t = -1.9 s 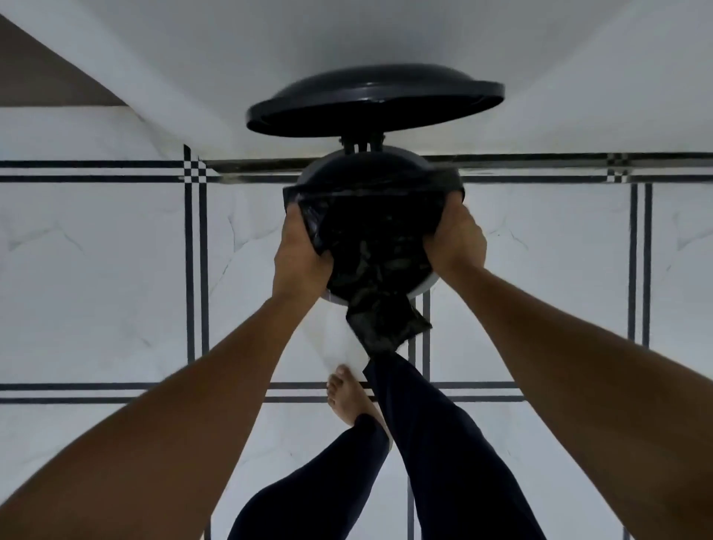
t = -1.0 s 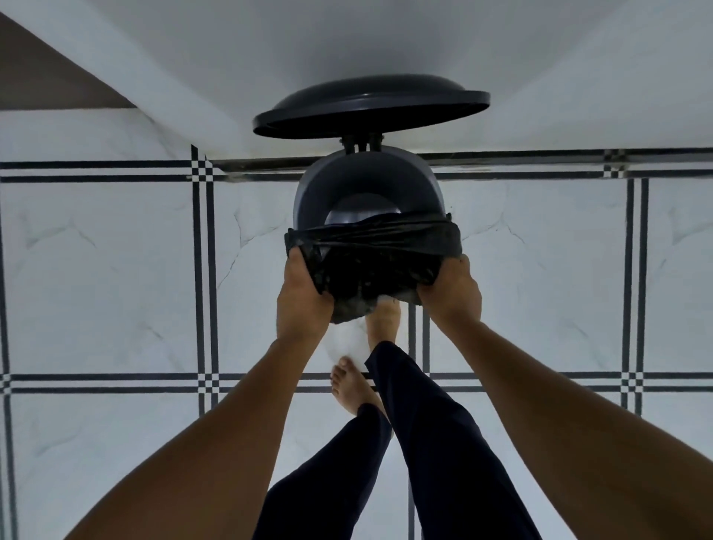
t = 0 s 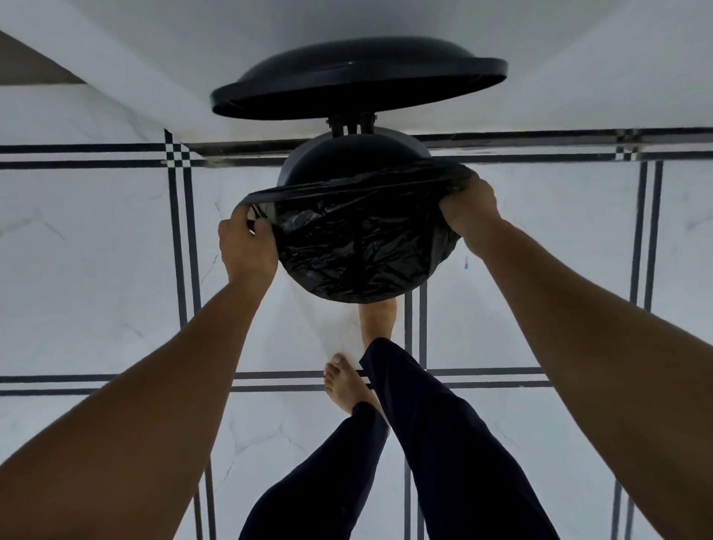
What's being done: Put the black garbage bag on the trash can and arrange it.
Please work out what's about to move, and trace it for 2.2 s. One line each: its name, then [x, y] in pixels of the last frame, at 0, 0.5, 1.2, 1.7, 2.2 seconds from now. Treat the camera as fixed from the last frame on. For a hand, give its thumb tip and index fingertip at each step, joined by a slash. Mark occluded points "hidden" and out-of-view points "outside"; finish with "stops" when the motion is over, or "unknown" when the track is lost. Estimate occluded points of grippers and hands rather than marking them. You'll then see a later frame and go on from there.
black garbage bag: [361, 232] [361, 224] [358, 219] [354, 216] [357, 213]
left hand: [255, 221]/[258, 204] [278, 178]/[282, 174] [283, 181]/[278, 170] [284, 167]/[296, 157] [255, 150]/[250, 141]
right hand: [454, 200]/[451, 190] [424, 147]/[443, 160] [405, 146]/[415, 135] [398, 165]/[416, 138] [415, 155]/[424, 128]

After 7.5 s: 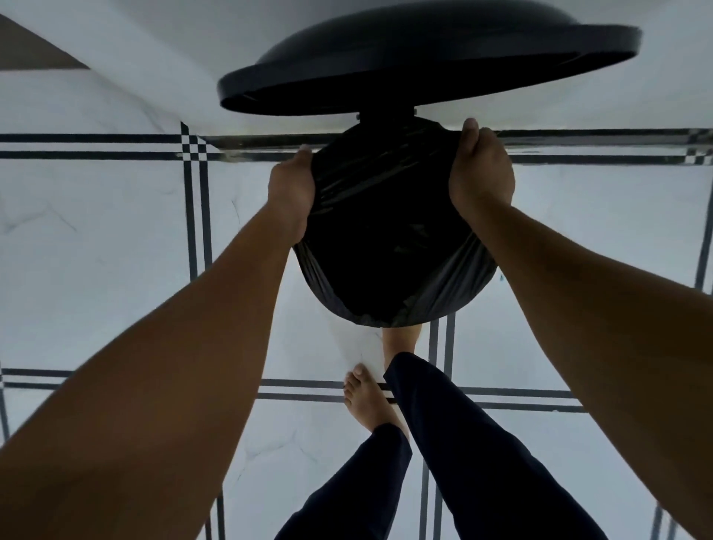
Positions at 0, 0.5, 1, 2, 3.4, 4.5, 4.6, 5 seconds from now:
round black trash can lid: [427, 58] [427, 58] [427, 58] [427, 58] [427, 58] outside [453, 7] [422, 163]
right hand: [476, 122]/[462, 149] [490, 121]/[473, 168] [530, 211]/[520, 226] [508, 265]/[474, 273] [441, 144]/[451, 123] [591, 26]/outside outside [464, 180]/[461, 154]

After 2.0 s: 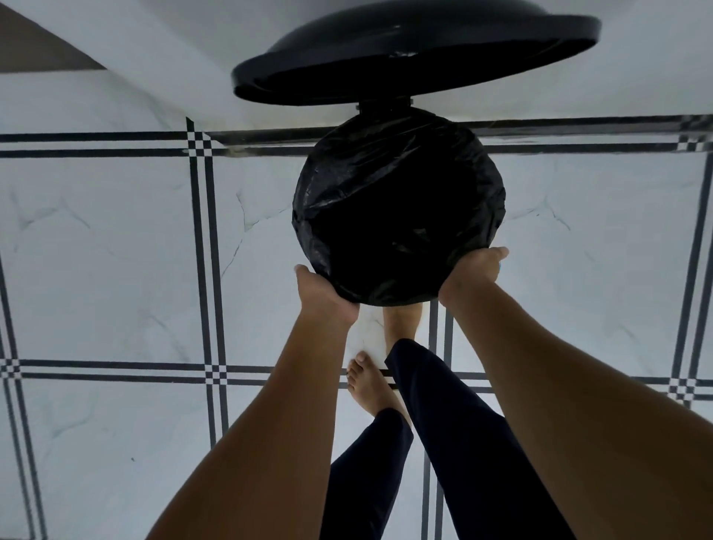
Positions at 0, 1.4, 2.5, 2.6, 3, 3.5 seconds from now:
round black trash can lid: [413, 51] [413, 51] outside [425, 4] [410, 144] [398, 200]
left hand: [304, 265]/[339, 255] [339, 139]/[337, 127] [344, 73]/[344, 33] outside [361, 178]/[345, 147] [372, 276]/[371, 227]
right hand: [501, 248]/[470, 258] [434, 133]/[444, 113] [526, 17]/outside outside [446, 158]/[446, 137] [408, 271]/[413, 228]

